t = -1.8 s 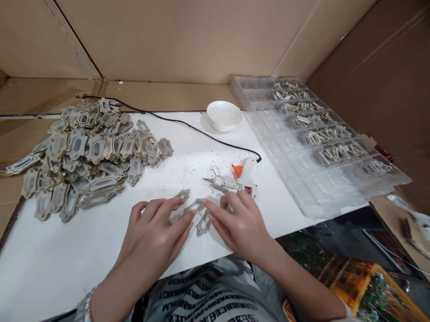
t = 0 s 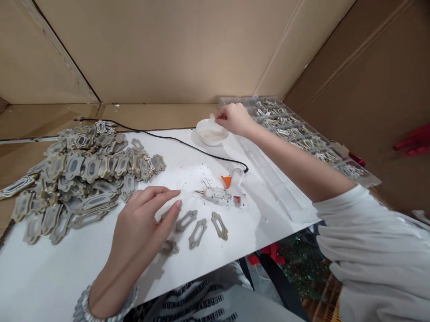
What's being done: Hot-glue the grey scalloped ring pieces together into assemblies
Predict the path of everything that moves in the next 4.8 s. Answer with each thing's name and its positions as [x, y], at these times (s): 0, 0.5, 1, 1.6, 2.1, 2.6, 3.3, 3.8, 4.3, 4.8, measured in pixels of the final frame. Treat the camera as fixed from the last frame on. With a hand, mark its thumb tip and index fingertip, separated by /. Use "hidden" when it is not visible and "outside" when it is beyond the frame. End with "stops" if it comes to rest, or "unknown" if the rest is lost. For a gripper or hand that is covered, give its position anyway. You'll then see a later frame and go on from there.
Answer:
grey scalloped ring piece: [169, 215] [169, 215] [169, 215] [169, 215] [169, 215] [169, 215] [169, 215] [169, 215] [177, 208] [177, 208]
small translucent plastic insert: [213, 118] [213, 119] [186, 213] hidden hidden hidden hidden hidden hidden hidden
left hand: [177, 202]/[179, 196] [165, 206]/[166, 204] [184, 207]/[182, 209] [160, 215]/[164, 220] [161, 216]/[169, 219] [161, 219]/[167, 221] [168, 217]/[170, 219] [169, 218]/[171, 214] [173, 217]/[170, 207] [174, 215]/[171, 205]
right hand: [219, 121]/[216, 123] [213, 125]/[214, 127] [190, 219]/[194, 222] [234, 212]/[224, 216] [233, 225]/[221, 224] [231, 222]/[222, 221] [227, 225]/[218, 221] [221, 229]/[215, 222] [223, 236]/[221, 223] [224, 238]/[220, 230]

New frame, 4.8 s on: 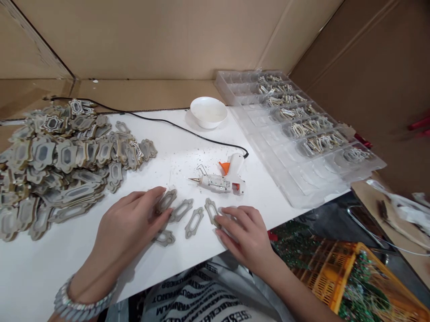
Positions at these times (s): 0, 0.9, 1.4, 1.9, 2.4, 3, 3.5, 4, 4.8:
white hot glue gun with orange trigger: [222, 182] [222, 182] [222, 182] [222, 182] [241, 130] [197, 201] stops
grey scalloped ring piece: [166, 200] [189, 204] [157, 170] [137, 162] [117, 154] [130, 162] [134, 164] stops
left hand: [166, 206]/[162, 195] [183, 209]/[186, 186] [172, 185]/[170, 168] unknown
right hand: [220, 227]/[216, 219] [194, 200]/[190, 192] [230, 160]/[216, 153] [229, 168]/[212, 167] [227, 148]/[226, 140] [196, 187]/[188, 187] [192, 188]/[186, 188] [195, 184]/[188, 189] [202, 183]/[192, 190]

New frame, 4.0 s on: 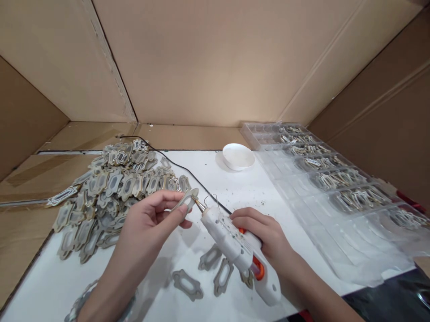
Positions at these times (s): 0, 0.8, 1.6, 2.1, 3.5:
white hot glue gun with orange trigger: [238, 250] [238, 251] [241, 250] [246, 231] [246, 252]
grey scalloped ring piece: [187, 201] [185, 202] [185, 202] [178, 197] [185, 200]
left hand: [190, 204]/[184, 200] [191, 205]/[186, 202] [187, 206]/[185, 203] [182, 199]/[172, 197] [189, 203]/[183, 204]
right hand: [237, 229]/[230, 233] [242, 229]/[233, 235] [237, 233]/[233, 237] [242, 234]/[239, 230] [238, 249]/[236, 252]

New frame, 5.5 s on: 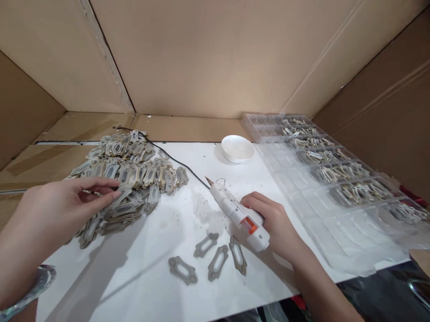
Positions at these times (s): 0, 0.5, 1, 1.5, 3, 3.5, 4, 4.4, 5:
white hot glue gun with orange trigger: [239, 216] [240, 213] [244, 213] [248, 210] [264, 199] [262, 216] [238, 242] stops
grey scalloped ring piece: [183, 270] [183, 270] [185, 268] [190, 243] [232, 228] [183, 195] [186, 197] stops
left hand: [116, 192]/[108, 188] [144, 213]/[143, 213] [169, 272]/[187, 264] [181, 246]/[192, 244] [236, 226]/[224, 216] [184, 193]/[176, 180] [187, 200]/[180, 186] stops
right hand: [243, 217]/[239, 219] [245, 215]/[242, 214] [247, 214]/[244, 214] [252, 214]/[247, 214] [235, 221]/[244, 221] [243, 219]/[251, 226] [234, 234]/[227, 239] stops

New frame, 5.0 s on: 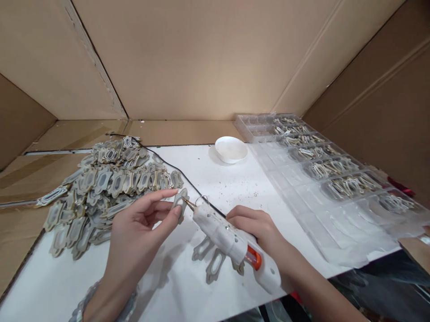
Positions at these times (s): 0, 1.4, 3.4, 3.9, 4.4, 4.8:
white hot glue gun with orange trigger: [233, 243] [238, 238] [234, 221] [234, 217] [238, 213] [240, 213]
grey scalloped ring piece: [179, 204] [166, 197] hidden [109, 212] hidden hidden
left hand: [182, 207]/[176, 193] [171, 197]/[158, 178] unknown
right hand: [230, 236]/[224, 241] [235, 241]/[238, 247] [237, 228]/[242, 234] [238, 223]/[245, 231] [239, 220]/[246, 228] [241, 218]/[247, 227]

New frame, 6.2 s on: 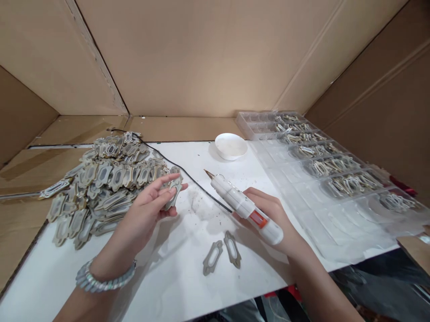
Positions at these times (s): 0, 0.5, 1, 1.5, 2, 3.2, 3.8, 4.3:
white hot glue gun with orange trigger: [245, 207] [241, 221] [231, 229] [232, 228] [232, 229] [233, 228] [237, 216] [238, 234]
grey scalloped ring piece: [172, 191] [175, 191] [182, 194] [182, 194] [182, 194] [183, 195] [172, 191] [168, 189]
left hand: [181, 186]/[178, 175] [182, 190]/[179, 178] [187, 195]/[186, 183] [188, 196]/[186, 184] [188, 196]/[186, 184] [189, 197]/[187, 185] [177, 190]/[173, 179] [172, 185]/[165, 182]
right hand: [240, 215]/[249, 222] [235, 225]/[243, 230] [230, 231]/[231, 235] [231, 231]/[234, 235] [229, 231]/[236, 237] [229, 232]/[237, 237] [237, 221]/[243, 229] [233, 235]/[241, 243]

